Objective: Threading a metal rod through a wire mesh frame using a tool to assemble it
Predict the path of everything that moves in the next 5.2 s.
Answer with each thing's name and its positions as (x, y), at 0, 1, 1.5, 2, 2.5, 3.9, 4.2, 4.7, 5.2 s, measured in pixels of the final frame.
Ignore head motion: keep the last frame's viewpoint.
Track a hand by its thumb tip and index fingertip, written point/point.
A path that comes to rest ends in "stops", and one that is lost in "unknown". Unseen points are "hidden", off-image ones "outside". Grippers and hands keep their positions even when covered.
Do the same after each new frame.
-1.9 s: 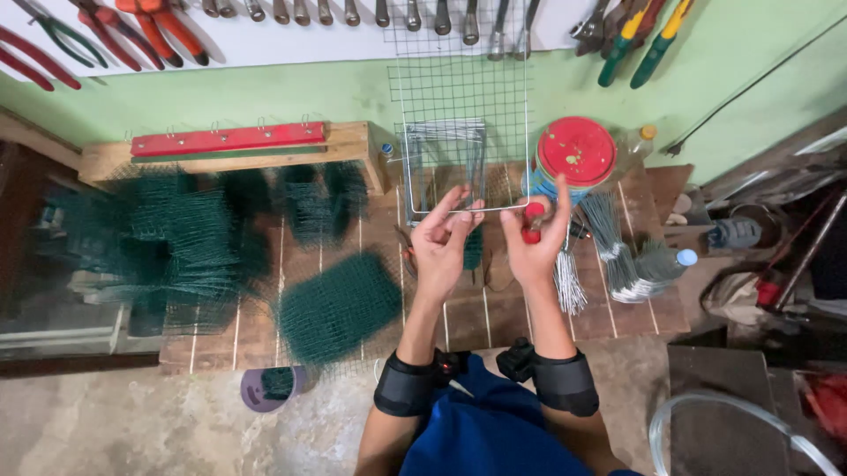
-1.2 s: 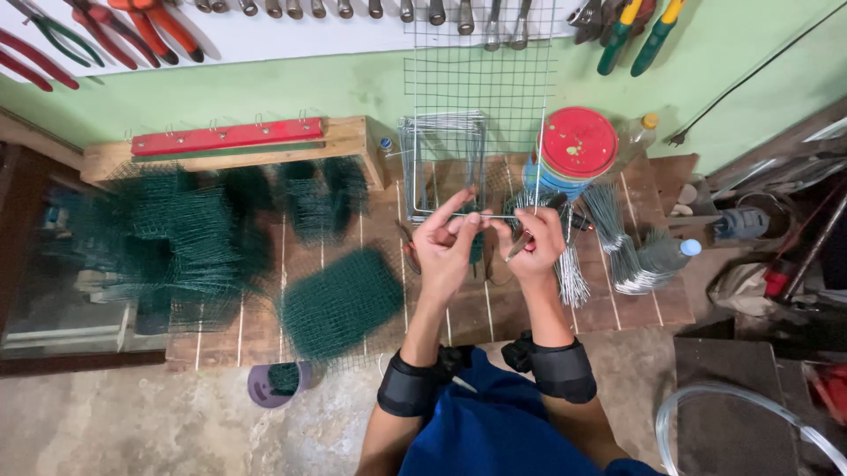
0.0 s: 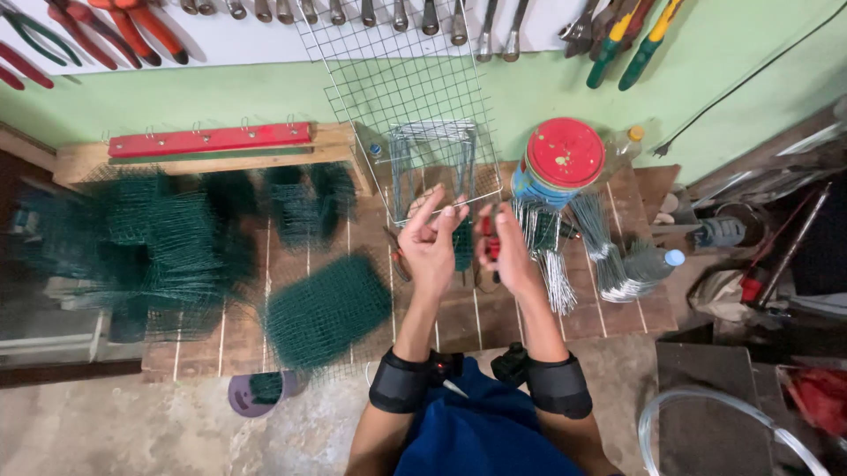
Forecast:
green wire mesh panel on a rectangular metal frame: (410, 99) (379, 109) (362, 103) (370, 104) (373, 100) (404, 141) (363, 120) (306, 117) (339, 109)
small red-handled pliers: (488, 238) (438, 237) (418, 235) (417, 232) (420, 239) (442, 232) (427, 240) (397, 246) (424, 253)
left hand: (450, 210)/(443, 188) (424, 215)/(418, 203) (406, 211)/(399, 194) (405, 209)/(397, 186) (407, 207)/(402, 193) (384, 240)/(382, 210) (376, 241)/(366, 213) (367, 240)/(355, 215) (370, 233)/(338, 198)
right hand: (507, 211)/(491, 214) (438, 224)/(430, 216) (420, 220)/(421, 208) (426, 217)/(425, 200) (428, 215)/(404, 227) (422, 247)/(430, 227) (405, 242)/(415, 228) (385, 241)/(385, 241) (406, 249)/(409, 248)

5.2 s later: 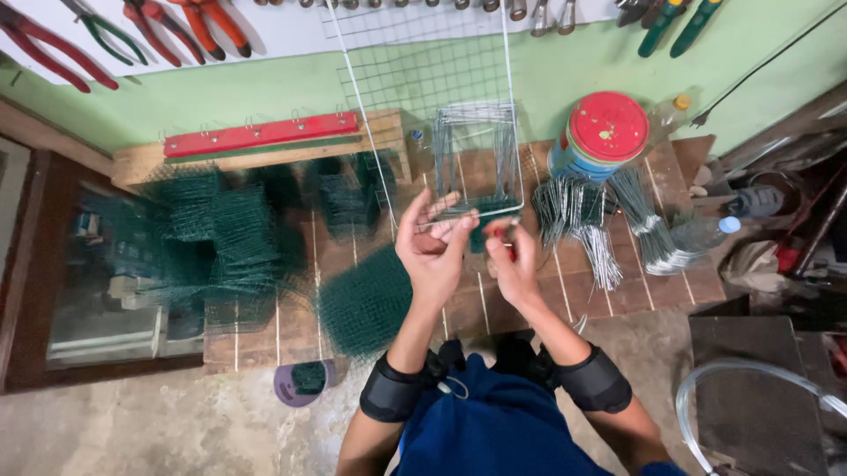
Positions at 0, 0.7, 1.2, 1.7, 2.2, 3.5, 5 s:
green wire mesh panel on a rectangular metal frame: (434, 103) (486, 99) (497, 101) (473, 112) (460, 112) (455, 117) (450, 125)
small red-handled pliers: (503, 241) (545, 220) (541, 225) (541, 222) (494, 242) (498, 238) (490, 230)
left hand: (464, 224)/(430, 190) (474, 229)/(468, 196) (471, 226)/(467, 197) (461, 225)/(464, 198) (470, 223)/(467, 190) (474, 232)/(469, 201) (464, 227)/(455, 195)
right hand: (486, 237)/(486, 237) (537, 207)/(529, 212) (532, 211)/(521, 214) (536, 212)/(525, 214) (499, 239)/(485, 245) (492, 238)/(491, 233) (479, 230)/(482, 221)

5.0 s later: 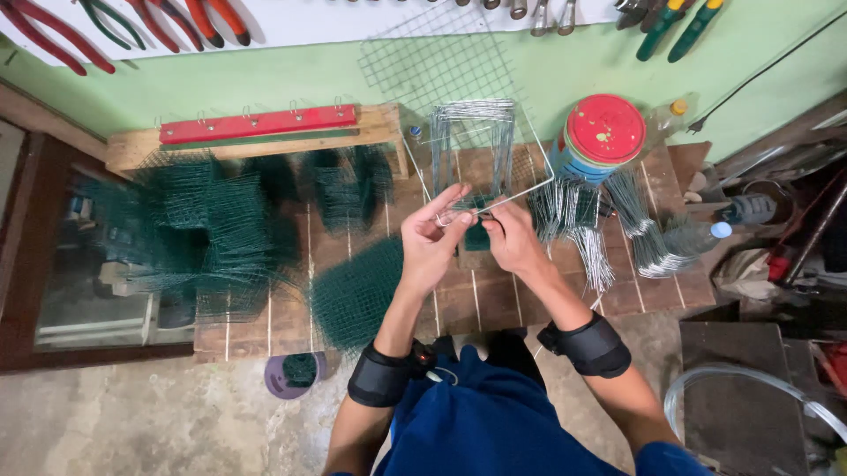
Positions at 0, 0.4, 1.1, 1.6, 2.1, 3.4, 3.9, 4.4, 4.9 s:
green wire mesh panel on a rectangular metal frame: (457, 112) (423, 102) (431, 98) (450, 104) (467, 110) (477, 129) (494, 148) (458, 129) (478, 149)
small red-handled pliers: (492, 221) (478, 222) (485, 222) (486, 226) (496, 222) (498, 216) (505, 216) (550, 221) (558, 186)
left hand: (466, 217)/(459, 185) (457, 208)/(452, 181) (459, 213)/(450, 182) (461, 221)/(455, 190) (470, 222)/(465, 188) (460, 222)/(446, 178) (464, 223)/(459, 183) (440, 231)/(428, 192) (436, 246)/(430, 219)
right hand: (481, 221)/(484, 211) (475, 218)/(475, 219) (478, 222)/(482, 220) (479, 229)/(475, 221) (484, 223)/(492, 215) (481, 227)/(492, 209) (487, 233)/(498, 210) (533, 220)/(536, 216) (541, 179)/(532, 167)

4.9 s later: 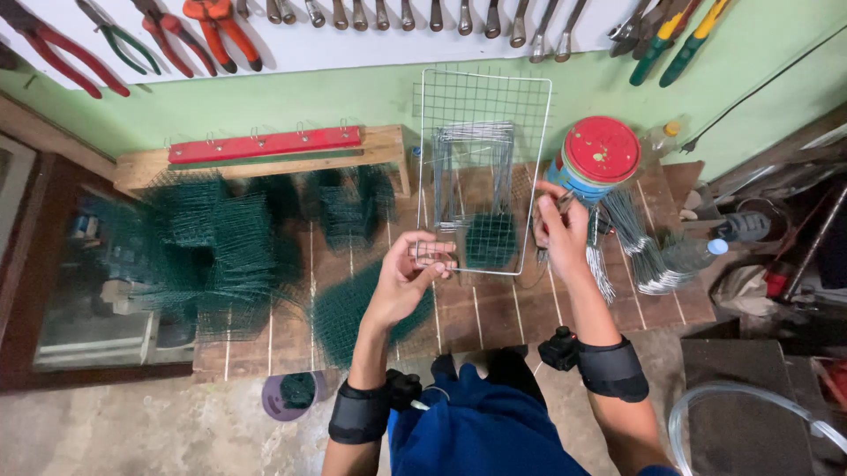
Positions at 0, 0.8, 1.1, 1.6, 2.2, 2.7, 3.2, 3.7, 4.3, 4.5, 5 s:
green wire mesh panel on a rectangular metal frame: (482, 172) (494, 215) (504, 230) (476, 232) (400, 127) (456, 148) (448, 149) (433, 131) (450, 125) (448, 125) (477, 128)
small red-handled pliers: (560, 206) (619, 172) (604, 182) (578, 198) (497, 245) (518, 256) (510, 261) (517, 263) (523, 244) (518, 240) (544, 227)
left hand: (442, 265)/(436, 239) (429, 288)/(435, 272) (423, 285)/(426, 267) (387, 242)/(378, 214) (408, 236)/(396, 225) (426, 243)/(419, 214) (470, 261)/(467, 227) (473, 251)/(471, 236) (477, 241)/(474, 222) (475, 240)/(472, 224) (464, 254)/(447, 212)
right hand: (543, 200)/(534, 188) (601, 166)/(597, 151) (581, 178)/(585, 159) (551, 205)/(549, 182) (473, 249)/(482, 212) (490, 246)/(491, 232) (484, 255)/(484, 239) (486, 249)/(496, 244) (495, 238)/(524, 234) (491, 237)/(517, 232) (514, 227)/(542, 220)

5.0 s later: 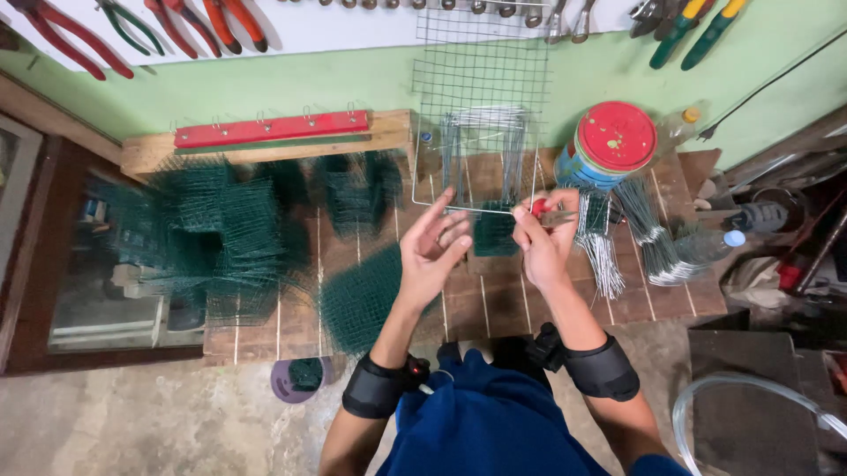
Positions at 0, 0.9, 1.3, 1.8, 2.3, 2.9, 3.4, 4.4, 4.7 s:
green wire mesh panel on a rectangular metal frame: (482, 108) (465, 128) (468, 106) (465, 113) (464, 114) (461, 114) (457, 120) (491, 114) (490, 115)
small red-handled pliers: (549, 213) (521, 248) (523, 248) (529, 240) (525, 239) (520, 242) (516, 242) (537, 239) (533, 242)
left hand: (466, 239)/(449, 196) (472, 245)/(470, 211) (472, 233)/(474, 216) (479, 227)/(480, 211) (483, 226)/(478, 214) (479, 229)/(474, 220) (467, 229)/(469, 215) (462, 245)/(460, 230) (461, 242)/(456, 235)
right hand: (518, 212)/(548, 205) (489, 230)/(500, 219) (491, 230)/(502, 223) (498, 224)/(511, 228) (498, 222)/(515, 230) (493, 224)/(508, 235) (491, 224)/(506, 234) (512, 226)/(513, 225) (509, 228)/(511, 227)

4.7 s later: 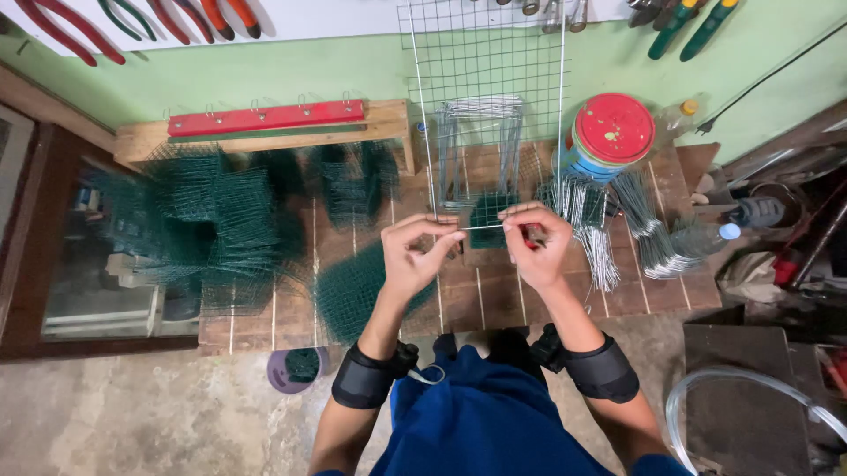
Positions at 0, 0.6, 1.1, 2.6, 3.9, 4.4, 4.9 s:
green wire mesh panel on a rectangular metal frame: (490, 108) (485, 106) (489, 109) (419, 122) (418, 117) (430, 114) (425, 109)
small red-handled pliers: (532, 237) (528, 239) (537, 237) (567, 211) (509, 236) (502, 242) (517, 225)
left hand: (460, 237)/(454, 229) (464, 233)/(428, 216) (454, 231)/(438, 210) (406, 204)/(390, 197) (464, 228)/(430, 173) (463, 226)/(431, 173) (461, 223)/(436, 178)
right hand: (508, 223)/(510, 222) (504, 225)/(507, 226) (511, 223)/(514, 224) (555, 202)/(580, 187) (488, 224)/(487, 216) (494, 230)/(489, 221) (480, 232)/(488, 220)

